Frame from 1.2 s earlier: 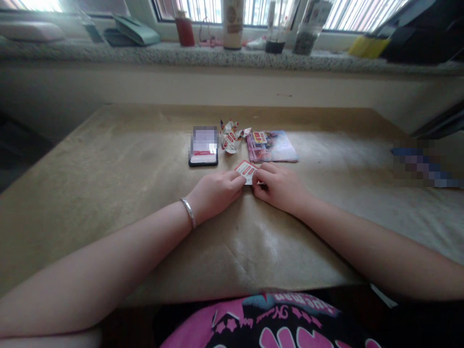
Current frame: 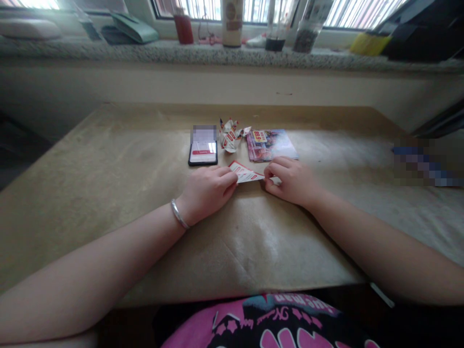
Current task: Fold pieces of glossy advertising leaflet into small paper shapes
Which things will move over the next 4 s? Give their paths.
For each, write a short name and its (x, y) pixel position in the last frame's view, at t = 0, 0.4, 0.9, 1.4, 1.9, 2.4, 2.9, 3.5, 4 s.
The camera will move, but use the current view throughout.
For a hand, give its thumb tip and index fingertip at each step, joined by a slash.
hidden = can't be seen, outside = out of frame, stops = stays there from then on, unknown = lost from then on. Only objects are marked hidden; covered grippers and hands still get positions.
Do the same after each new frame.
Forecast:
left hand: (237, 182)/(230, 186) (234, 181)/(229, 184) (233, 182)/(227, 186) (232, 182)/(227, 185) (240, 185)/(237, 186) (239, 185)/(233, 186) (231, 185)/(227, 189) (222, 188)/(220, 191) (219, 190)/(218, 192)
right hand: (268, 178)/(268, 180) (278, 176)/(276, 178) (282, 177)/(282, 179) (282, 173)/(283, 175) (253, 185)/(255, 186) (258, 184)/(259, 187) (264, 185)/(265, 189) (269, 186)/(270, 189) (273, 187)/(272, 190)

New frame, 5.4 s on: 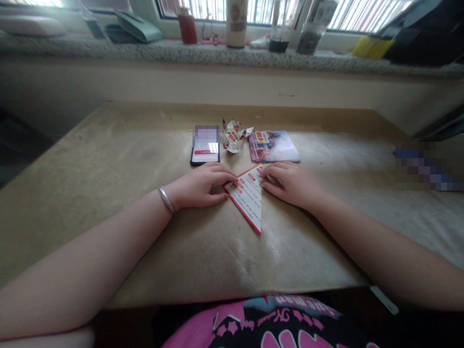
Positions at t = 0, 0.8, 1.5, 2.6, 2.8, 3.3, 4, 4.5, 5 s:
folded glossy leaflet sheet: (249, 193) (253, 189) (248, 181) (264, 180) (265, 181) (264, 181) (260, 190) (255, 195) (250, 195)
left hand: (228, 194)/(240, 184) (239, 191)/(239, 188) (238, 192)/(235, 190) (235, 197)/(246, 193) (237, 197)/(247, 193) (238, 195)/(247, 193) (237, 195)/(246, 191) (242, 216)/(257, 191) (236, 209)/(248, 185)
right hand: (264, 185)/(262, 180) (254, 204)/(252, 190) (256, 192)/(259, 195) (289, 175)/(294, 178) (286, 177)/(292, 180) (278, 178)/(275, 177) (271, 183)/(265, 176) (266, 186)/(259, 178) (264, 197)/(249, 188)

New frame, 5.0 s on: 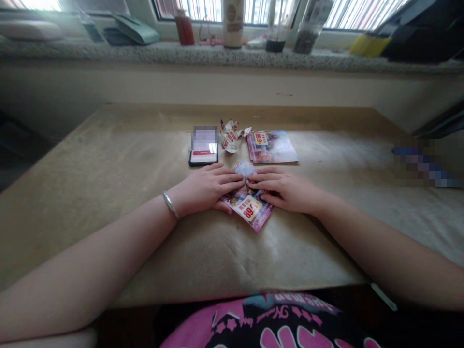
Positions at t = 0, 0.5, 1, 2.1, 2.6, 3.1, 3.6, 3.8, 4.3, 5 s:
folded glossy leaflet sheet: (248, 194) (249, 188) (249, 184) (253, 188) (257, 185) (256, 184) (256, 185) (254, 188) (242, 192) (240, 191)
left hand: (234, 209)/(246, 185) (232, 200)/(242, 197) (232, 193)/(231, 197) (239, 190)/(236, 188) (245, 200)/(252, 189) (245, 200)/(252, 184) (245, 202)/(251, 185) (245, 192)/(250, 186) (245, 176)/(241, 171) (246, 170)/(243, 174)
right hand: (262, 196)/(247, 188) (268, 201)/(261, 197) (270, 198)/(265, 201) (266, 182)/(272, 188) (267, 180)/(271, 183) (265, 178)/(261, 174) (261, 179)/(263, 175) (258, 179)/(260, 176) (252, 184)/(251, 177) (253, 179)/(245, 171)

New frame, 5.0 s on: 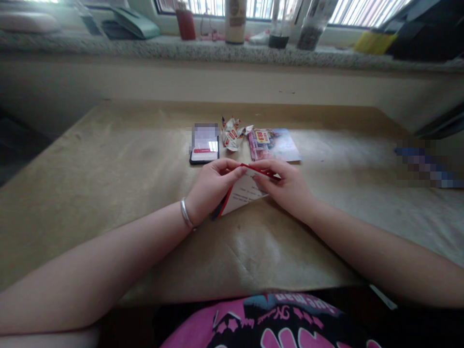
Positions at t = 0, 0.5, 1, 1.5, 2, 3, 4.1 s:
folded glossy leaflet sheet: (243, 189) (248, 187) (254, 189) (249, 188) (245, 185) (255, 182) (257, 183)
left hand: (249, 168)/(245, 172) (252, 169)/(247, 172) (254, 177)/(254, 179) (250, 175)/(248, 176) (248, 169)/(243, 173) (249, 192)/(253, 185) (248, 202)/(258, 195)
right hand: (256, 177)/(248, 170) (257, 174)/(253, 171) (258, 177)/(259, 178) (250, 173)/(249, 173) (243, 166)/(242, 167) (250, 163)/(250, 166) (250, 164)/(249, 167)

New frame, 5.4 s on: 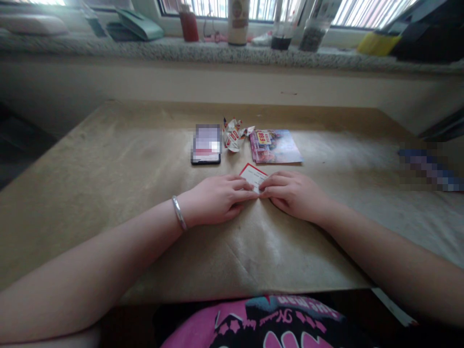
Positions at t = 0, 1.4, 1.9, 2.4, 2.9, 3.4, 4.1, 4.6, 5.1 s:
left hand: (243, 206)/(262, 198) (244, 201)/(259, 198) (244, 200)/(257, 198) (246, 195)/(257, 197) (241, 196)/(252, 198) (227, 192)/(236, 198) (213, 192)/(222, 200) (207, 193)/(211, 203) (213, 184)/(207, 190)
right hand: (269, 195)/(259, 199) (298, 190)/(289, 195) (306, 188)/(299, 193) (278, 193)/(267, 194) (273, 195)/(265, 199) stops

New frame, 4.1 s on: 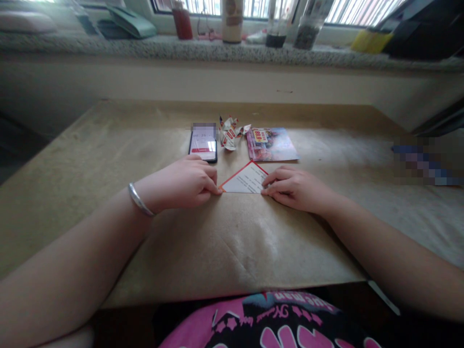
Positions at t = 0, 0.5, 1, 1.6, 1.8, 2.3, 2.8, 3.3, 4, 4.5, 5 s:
left hand: (211, 191)/(220, 199) (205, 192)/(209, 202) (211, 183)/(204, 189) (244, 192)/(250, 184) (247, 193)/(248, 185) (248, 194)/(248, 187) (247, 185)/(242, 188) (255, 186)/(245, 188) (248, 182)/(239, 186) (240, 178)/(232, 182) (238, 178)/(231, 181)
right hand: (271, 193)/(263, 197) (272, 194)/(264, 198) (271, 194)/(266, 196) (265, 195)/(254, 187) (262, 193)/(254, 188) (268, 190)/(261, 188) (260, 185)/(260, 186) (256, 187)/(256, 192) (265, 185)/(263, 187) (275, 180)/(272, 182) (288, 176)/(282, 177)

